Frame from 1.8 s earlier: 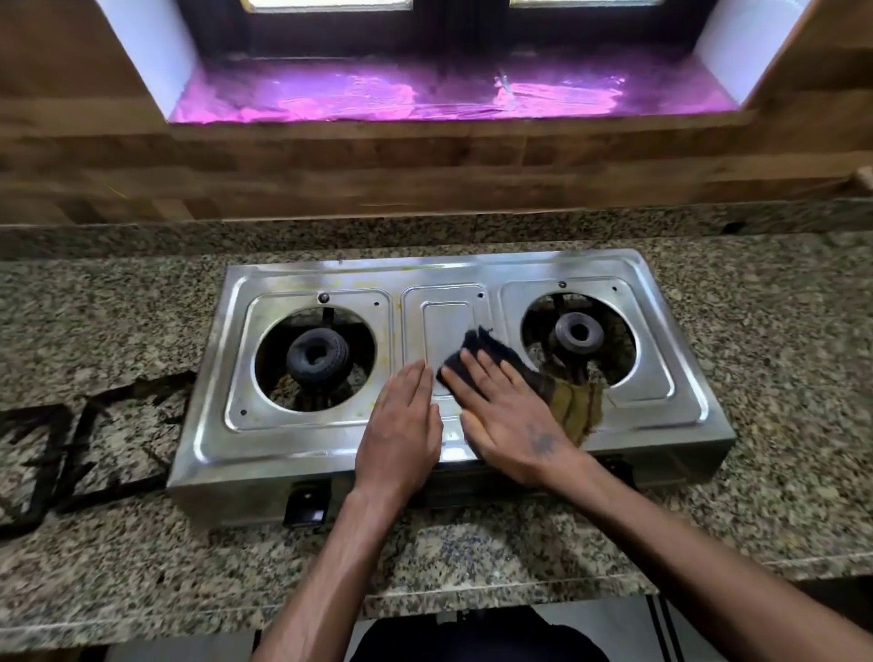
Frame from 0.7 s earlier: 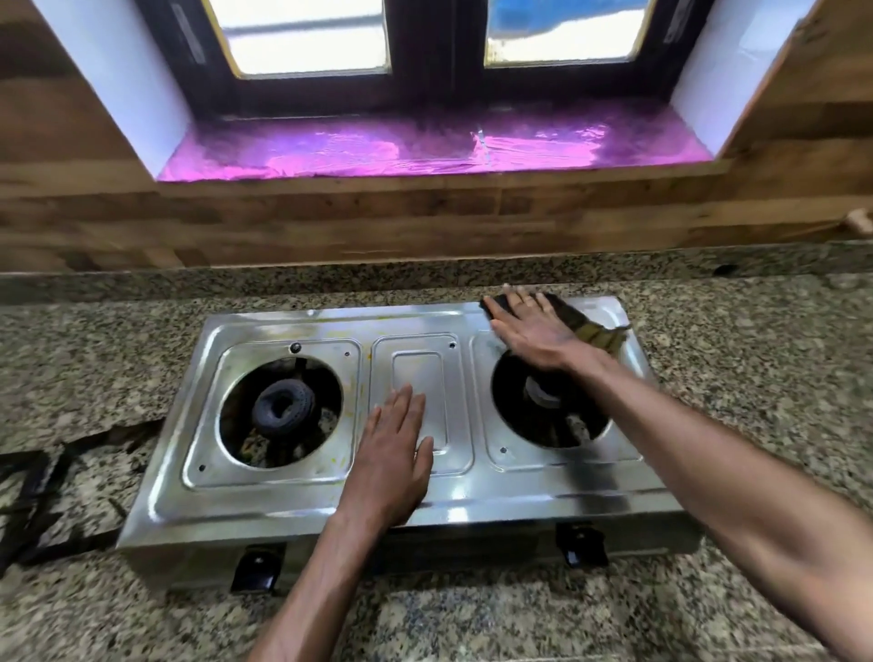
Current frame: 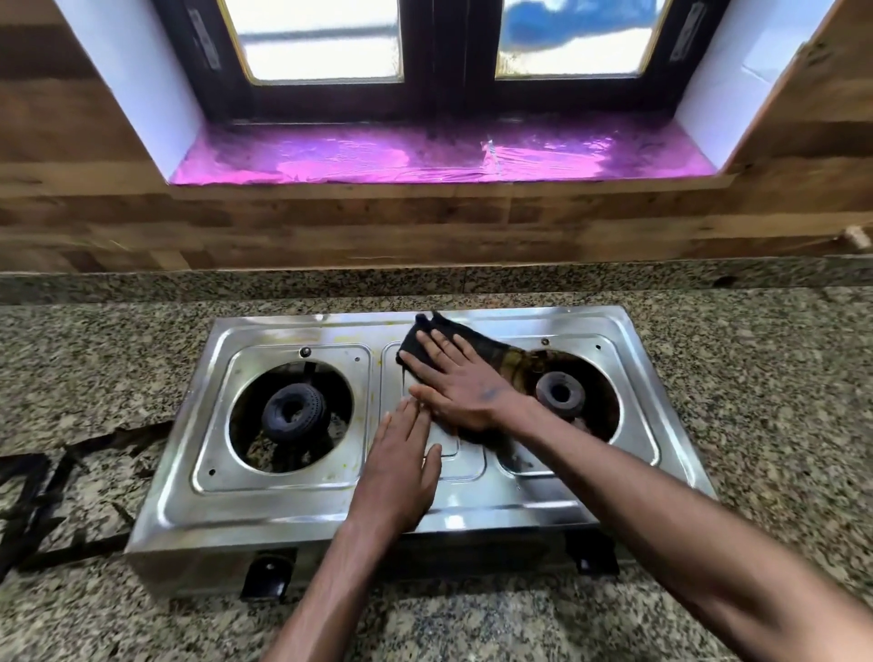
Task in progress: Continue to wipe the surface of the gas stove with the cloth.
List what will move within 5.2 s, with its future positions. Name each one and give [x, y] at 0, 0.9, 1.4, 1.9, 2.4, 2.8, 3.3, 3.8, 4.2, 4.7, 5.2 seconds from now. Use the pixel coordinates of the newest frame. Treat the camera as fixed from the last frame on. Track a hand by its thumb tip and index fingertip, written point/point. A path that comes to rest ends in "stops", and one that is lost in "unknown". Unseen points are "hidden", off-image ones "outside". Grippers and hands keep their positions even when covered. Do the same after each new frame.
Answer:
black and olive cloth: [468, 359] [456, 387] [419, 434] [403, 454] [262, 497] [187, 498] [192, 473] [214, 427] [243, 352] [323, 343] [349, 342]
left hand: [436, 442]/[427, 397] [386, 477]/[372, 434] [327, 428]/[330, 398] [451, 456]/[417, 412] [301, 481]/[257, 448] [222, 474]/[171, 449] [206, 454]/[167, 423] [231, 417]/[208, 379] [247, 348]/[233, 317] [352, 336]/[346, 300] [376, 334]/[368, 299]
right hand: [415, 383]/[406, 347] [425, 420]/[408, 382] [382, 439]/[368, 414] [493, 423]/[477, 410] [421, 474]/[416, 450] [417, 471]/[413, 433] [412, 473]/[409, 432] [411, 470]/[410, 432] [403, 459]/[407, 427] stops

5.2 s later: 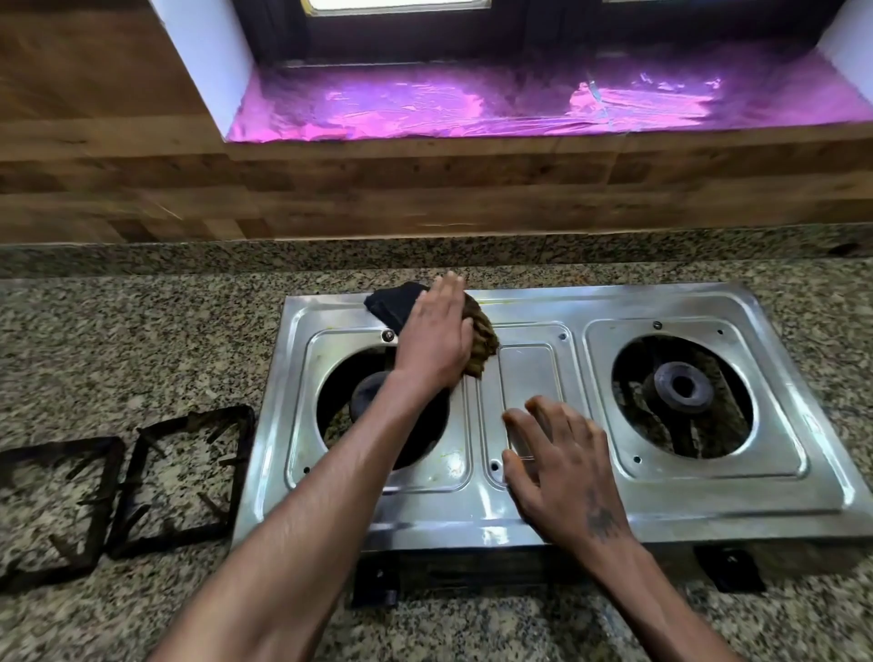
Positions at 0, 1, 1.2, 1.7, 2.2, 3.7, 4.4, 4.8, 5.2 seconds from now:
black and olive cloth: [434, 325] [528, 330] [533, 395] [506, 422] [477, 346] [479, 494] [451, 370] [473, 433] [482, 431]
left hand: [465, 316]/[452, 275] [561, 332]/[564, 291] [565, 427]/[584, 380] [382, 421]/[359, 380] [373, 426]/[344, 381] [353, 435]/[329, 393] [332, 449]/[314, 400] stops
right hand: [510, 458]/[512, 421] [553, 434]/[552, 409] [626, 409]/[622, 378] [476, 429]/[470, 374] [452, 350]/[449, 308] [453, 524]/[442, 455] [424, 367]/[429, 322] [446, 426]/[449, 375] [453, 421]/[458, 371]

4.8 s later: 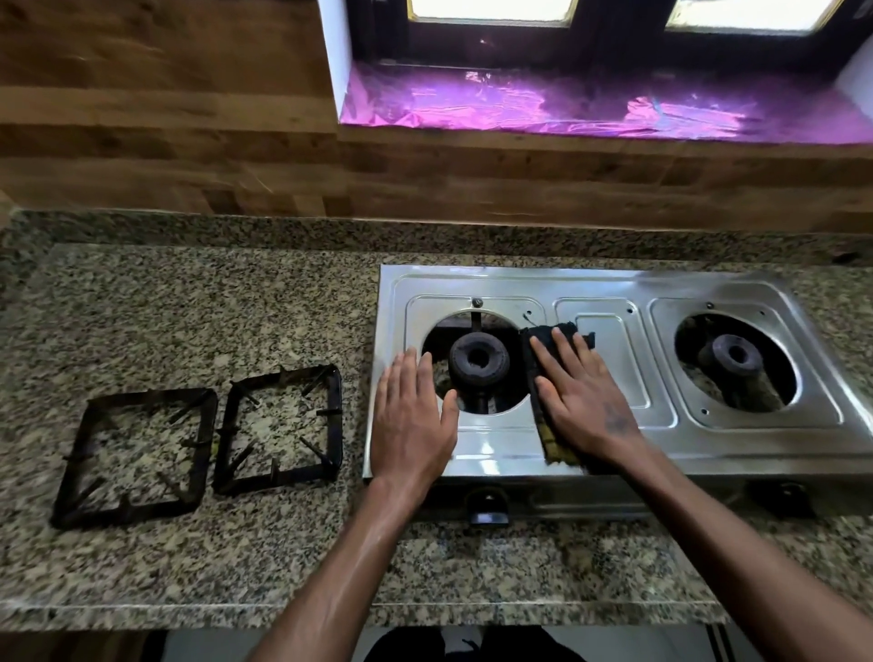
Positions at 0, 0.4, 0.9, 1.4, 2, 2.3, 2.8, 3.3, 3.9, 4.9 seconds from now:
black and olive cloth: [563, 385] [571, 384] [571, 410] [562, 380] [471, 449] [462, 451] [424, 380] [420, 360] [418, 303] [591, 351]
left hand: [449, 391]/[423, 353] [448, 390]/[420, 353] [446, 391]/[420, 354] [446, 391]/[419, 357] [419, 382]/[407, 354] [473, 447]/[447, 411] [432, 365]/[407, 324] [428, 355]/[406, 313] [429, 299]/[413, 265] [594, 335]/[601, 301]
right hand: [541, 378]/[538, 336] [547, 374]/[545, 334] [546, 403]/[546, 357] [539, 371]/[539, 331] [456, 470]/[441, 419] [495, 407]/[478, 394] [515, 424]/[507, 410] [517, 422]/[508, 409] [515, 423]/[507, 408] [638, 356]/[635, 330]

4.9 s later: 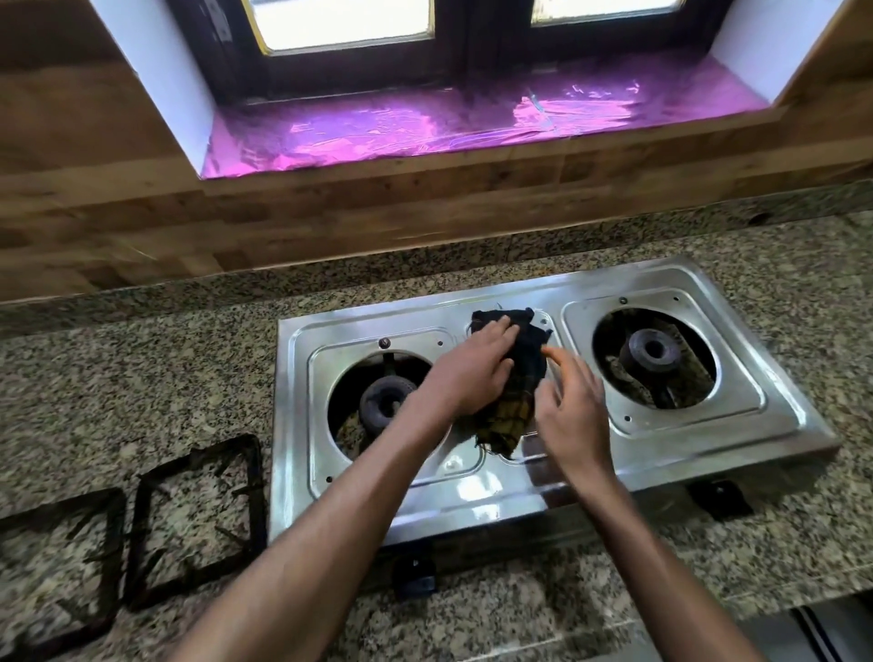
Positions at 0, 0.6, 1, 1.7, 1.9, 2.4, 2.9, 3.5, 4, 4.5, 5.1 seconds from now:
black and olive cloth: [507, 374] [545, 351] [533, 386] [521, 369] [506, 427] [505, 417] [476, 347] [483, 324] [476, 468] [458, 494] [396, 511]
left hand: [506, 357]/[511, 319] [377, 425]/[338, 388] [378, 426]/[335, 388] [377, 426]/[337, 389] [376, 426]/[336, 389] [374, 427]/[337, 389] [372, 426]/[336, 390] [370, 426]/[338, 390] [360, 423]/[336, 388] [349, 420]/[333, 388] [432, 492]/[385, 444]
right hand: [547, 377]/[543, 347] [503, 360]/[509, 321] [497, 404]/[496, 358] [472, 381]/[488, 337] [474, 472]/[464, 411] [470, 447]/[468, 392] [442, 369]/[442, 326] [442, 333]/[448, 300] [441, 524]/[437, 452] [449, 566]/[419, 499] [474, 450]/[458, 431]

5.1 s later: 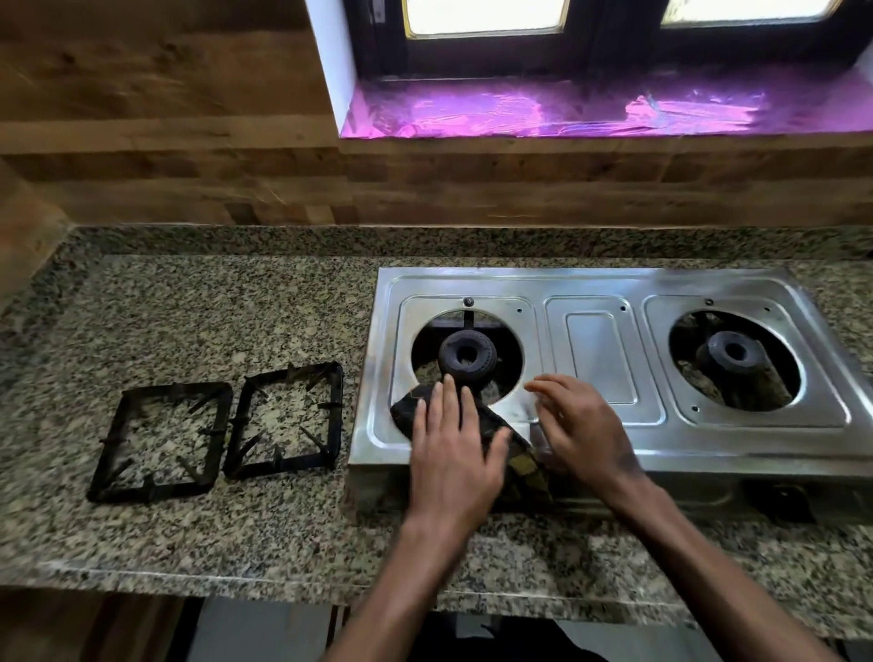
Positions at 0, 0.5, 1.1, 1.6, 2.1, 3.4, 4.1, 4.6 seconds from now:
black and olive cloth: [464, 437] [399, 386] [397, 318] [432, 293] [462, 289] [529, 303] [546, 312] [607, 264]
left hand: [500, 424]/[462, 382] [409, 371]/[383, 333] [418, 319]/[407, 285] [448, 282]/[439, 252] [480, 278]/[480, 252] [418, 328]/[406, 303] stops
right hand: [540, 404]/[527, 386] [509, 411]/[506, 398] [511, 408]/[506, 399] [525, 394]/[519, 384] [529, 393]/[522, 387] [495, 311]/[500, 279] [533, 308]/[528, 300] [618, 208]/[612, 208]

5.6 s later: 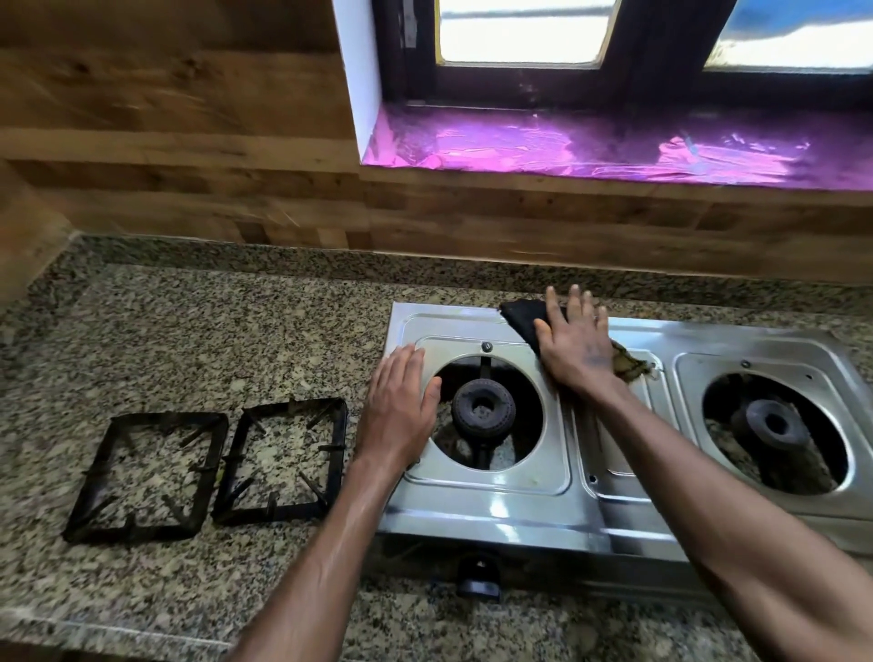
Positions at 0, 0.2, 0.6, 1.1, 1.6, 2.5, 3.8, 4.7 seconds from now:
black and olive cloth: [570, 340] [494, 325] [560, 331] [585, 462] [543, 498] [400, 406] [632, 414] [633, 431]
left hand: [432, 378]/[418, 350] [433, 377]/[417, 347] [430, 376]/[415, 347] [432, 375]/[417, 349] [434, 377]/[419, 352] [341, 386]/[350, 361] [431, 416]/[400, 374] [431, 416]/[401, 374]
right hand: [539, 321]/[553, 289] [460, 312]/[454, 281] [534, 323]/[519, 299] [553, 464]/[535, 418] [506, 500]/[503, 450] [372, 414]/[382, 375] [594, 408]/[600, 371] [604, 427]/[604, 389]

